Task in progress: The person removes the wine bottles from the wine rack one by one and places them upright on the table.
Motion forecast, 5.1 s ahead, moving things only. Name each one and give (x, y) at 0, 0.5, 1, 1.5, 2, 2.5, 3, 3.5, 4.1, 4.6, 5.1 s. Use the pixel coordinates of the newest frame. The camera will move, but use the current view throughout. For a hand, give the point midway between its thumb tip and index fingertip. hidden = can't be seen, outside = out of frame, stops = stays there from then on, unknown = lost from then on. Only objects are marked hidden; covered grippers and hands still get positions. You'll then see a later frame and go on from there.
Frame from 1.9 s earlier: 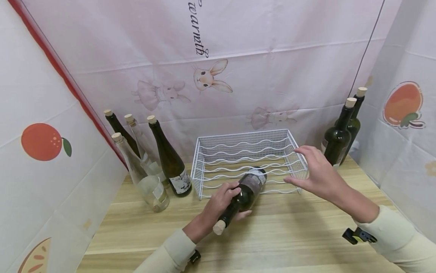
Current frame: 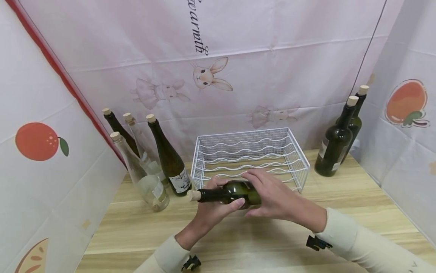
dark green corked wine bottle: (238, 193) (238, 194) (242, 196) (248, 198) (260, 195) (283, 189) (305, 181) (326, 175) (348, 170) (361, 167) (366, 164)
left hand: (233, 192) (233, 192) (236, 194) (240, 197) (245, 199) (233, 193) (218, 185) (205, 173) (197, 166) stops
right hand: (240, 195) (238, 197) (243, 200) (250, 201) (261, 199) (282, 193) (304, 187) (324, 182) (344, 176) (356, 172) (363, 170)

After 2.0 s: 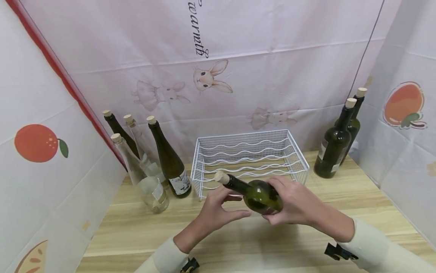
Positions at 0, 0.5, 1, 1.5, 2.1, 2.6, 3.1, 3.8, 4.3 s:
dark green corked wine bottle: (260, 196) (282, 190) (305, 183) (325, 176) (347, 171) (360, 168) (365, 165) (367, 161) (365, 158)
left hand: (245, 200) (233, 194) (218, 186) (205, 174) (197, 167) stops
right hand: (261, 200) (282, 195) (303, 188) (323, 183) (343, 177) (355, 173) (362, 171) (364, 167) (363, 163)

